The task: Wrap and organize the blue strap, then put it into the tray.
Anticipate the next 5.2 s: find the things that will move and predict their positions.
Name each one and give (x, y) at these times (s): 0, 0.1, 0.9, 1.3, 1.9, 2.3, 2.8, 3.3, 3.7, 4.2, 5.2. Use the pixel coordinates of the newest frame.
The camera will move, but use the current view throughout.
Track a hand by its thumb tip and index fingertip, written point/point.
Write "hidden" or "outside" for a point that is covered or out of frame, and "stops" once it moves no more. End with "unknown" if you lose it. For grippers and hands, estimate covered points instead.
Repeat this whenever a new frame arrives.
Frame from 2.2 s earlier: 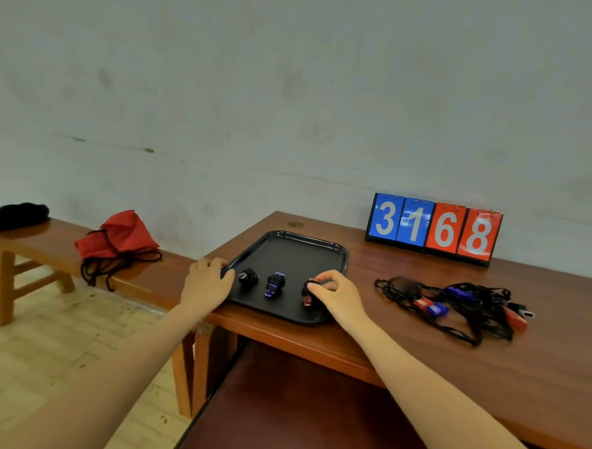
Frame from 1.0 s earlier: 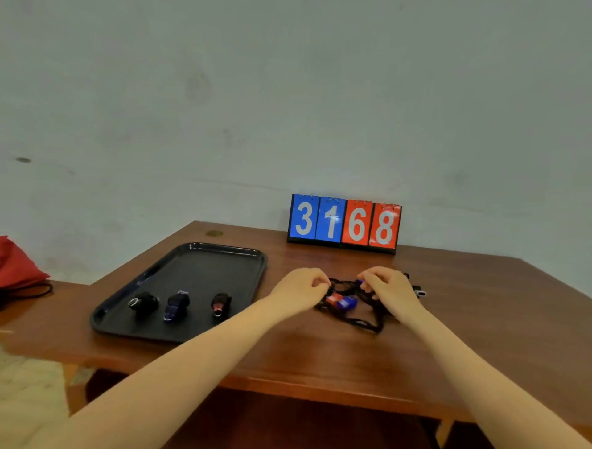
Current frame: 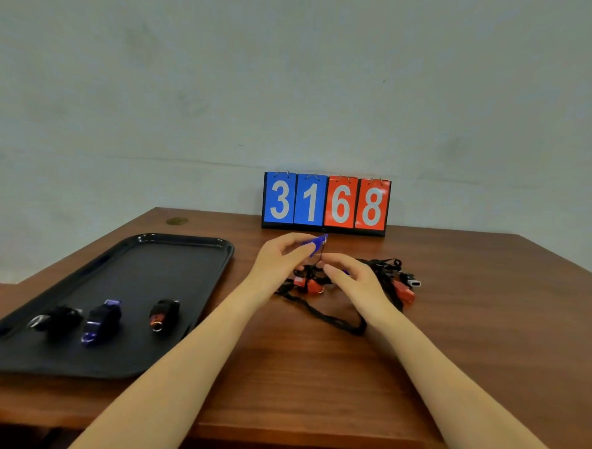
blue whistle with black strap: (315, 244) (317, 247) (255, 235) (231, 241) (289, 252) (287, 240) (287, 239) (283, 248) (298, 260) (298, 253) (311, 263)
left hand: (312, 244)/(316, 232) (315, 247)/(320, 235) (255, 232)/(256, 228) (229, 238)/(232, 237) (288, 247)/(293, 244) (281, 235)/(288, 231) (280, 233)/(287, 230) (282, 244)/(285, 239) (297, 256)/(307, 257) (301, 247)/(303, 239) (306, 255)/(313, 246)
right hand: (324, 265)/(316, 253) (321, 269)/(313, 257) (342, 255)/(345, 274) (439, 225)/(438, 229) (401, 250)/(399, 254) (333, 252)/(329, 237) (298, 264)/(288, 264) (354, 231)/(345, 241) (360, 232)/(347, 239) (351, 239)/(341, 246) (336, 241)/(327, 244)

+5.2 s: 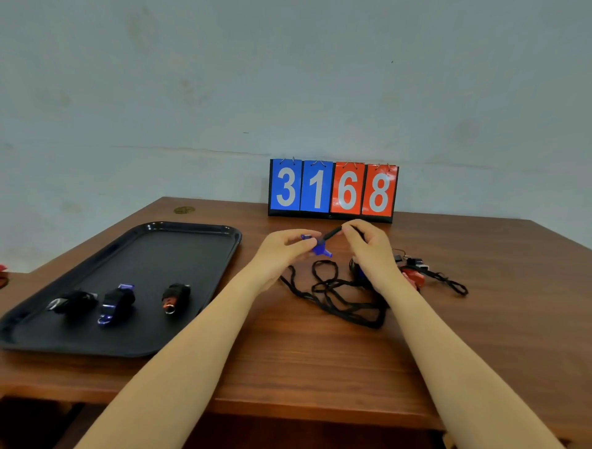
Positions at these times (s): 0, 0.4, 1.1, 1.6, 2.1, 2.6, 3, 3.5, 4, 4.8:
blue whistle with black strap: (318, 247) (314, 219) (310, 251) (330, 237) (308, 224) (299, 247) (335, 258) (314, 232) (302, 243) (328, 246)
left hand: (314, 240)/(321, 230) (301, 220)/(308, 211) (307, 245)/(312, 236) (318, 236)/(326, 227) (296, 224)/(300, 217) (295, 241)/(296, 232) (327, 251)/(333, 241) (303, 231)/(307, 221) (297, 236)/(299, 229) (318, 242)/(327, 234)
right hand: (343, 225)/(334, 228) (335, 235)/(324, 244) (327, 235)/(316, 243) (340, 230)/(327, 235) (320, 242)/(307, 248) (319, 237)/(309, 241) (350, 227)/(339, 234) (321, 245)/(311, 258) (320, 240)/(309, 255) (339, 226)/(329, 238)

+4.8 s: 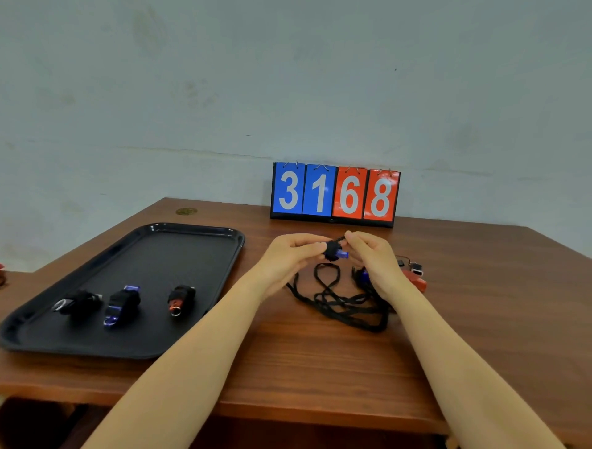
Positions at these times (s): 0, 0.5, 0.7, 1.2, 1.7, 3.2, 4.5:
blue whistle with black strap: (334, 251) (309, 241) (316, 254) (325, 241) (326, 239) (303, 240) (323, 245)
left hand: (324, 246)/(332, 239) (303, 235)/(305, 227) (312, 246)/(315, 238) (316, 237)/(322, 233) (320, 239)/(321, 227) (303, 228)/(310, 234) (319, 239)/(328, 239)
right hand: (344, 231)/(335, 242) (320, 252)/(313, 253) (324, 249)/(324, 252) (336, 237)/(328, 240) (336, 241)/(326, 239) (330, 239)/(325, 238) (330, 248)/(319, 245)

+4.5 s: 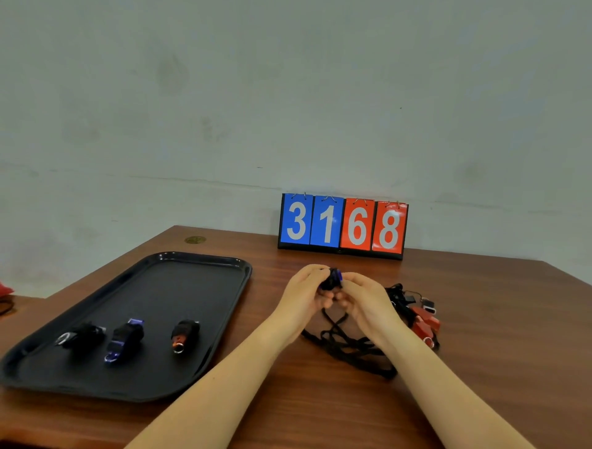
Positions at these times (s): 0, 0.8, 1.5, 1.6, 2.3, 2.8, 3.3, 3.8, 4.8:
blue whistle with black strap: (331, 280) (321, 281) (315, 280) (312, 280) (322, 281) (329, 287) (332, 280) (333, 287) (326, 288)
left hand: (327, 273)/(336, 273) (324, 269)/(332, 274) (318, 271)/(324, 275) (315, 269)/(321, 274) (327, 274)/(333, 270) (329, 271)/(335, 283) (325, 270)/(335, 272) (327, 271)/(337, 291) (322, 274)/(330, 280)
right hand: (338, 283)/(327, 280) (323, 285)/(319, 288) (334, 285)/(326, 284) (330, 280)/(324, 280) (334, 279)/(331, 277) (339, 276)/(335, 273) (343, 273)/(335, 269) (339, 278)/(333, 278) (338, 280)/(331, 281)

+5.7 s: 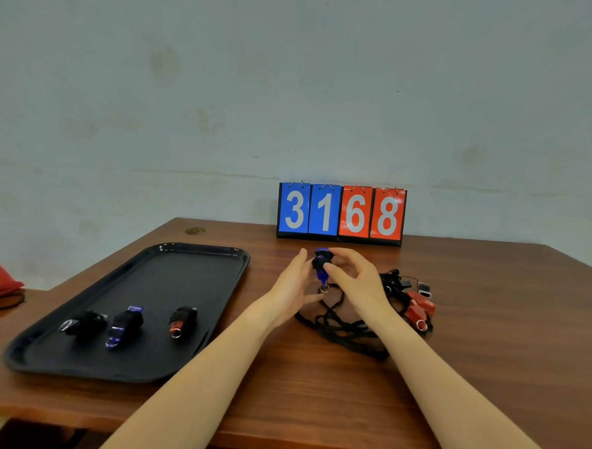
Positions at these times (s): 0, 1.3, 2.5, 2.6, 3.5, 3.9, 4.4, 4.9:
blue whistle with black strap: (322, 265) (341, 263) (132, 294) (127, 291) stops
blue whistle with black strap: hidden hidden hidden hidden (376, 294) (369, 293) (362, 246) (294, 215)
tangled bunch of whistles and black straps: (405, 300) (405, 300) (405, 300) (405, 300) (405, 300) (405, 300) (405, 300) (423, 301)
left hand: (306, 250)/(328, 256) (292, 235)/(301, 228) (49, 303)/(73, 297) (50, 302)/(72, 296) (344, 286)/(351, 284) (376, 295)/(375, 283) (353, 242)/(359, 236) (286, 216)/(287, 211)
right hand: (326, 263)/(326, 246) (346, 246)/(332, 243) (120, 279)/(136, 277) (124, 274)/(149, 266) (414, 285)/(412, 279) (413, 293)/(418, 286) (371, 252)/(360, 254) (412, 250)/(404, 257)

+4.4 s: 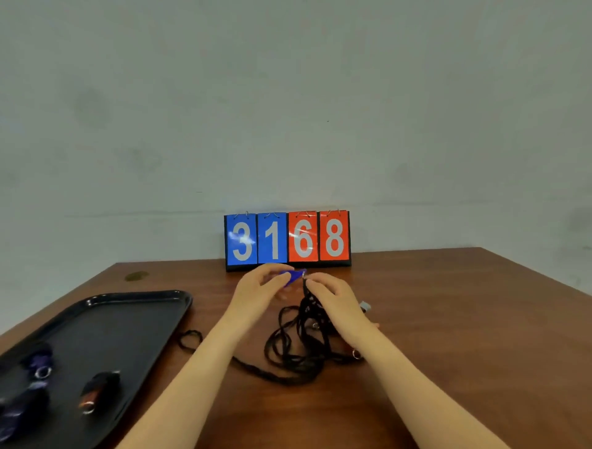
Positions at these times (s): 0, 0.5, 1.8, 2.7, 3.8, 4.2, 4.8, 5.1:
blue whistle with black strap: (293, 276) (223, 252) (234, 262) (267, 283) (238, 289) (244, 286) (276, 298) (264, 285)
tangled bunch of whistles and black straps: (318, 329) (353, 326) (342, 343) (362, 350) stops
left hand: (287, 273)/(293, 266) (217, 253)/(219, 247) (242, 255)/(245, 251) (277, 277)/(284, 274) (244, 276)/(247, 274) (248, 278)/(251, 274) (273, 293)/(282, 288) (258, 282)/(265, 272)
right hand: (305, 281)/(295, 284) (348, 272)/(341, 280) (321, 284)/(314, 298) (335, 292)/(331, 297) (322, 273)/(310, 284) (265, 316)/(260, 325) (300, 277)/(291, 282) (275, 299)/(265, 302)

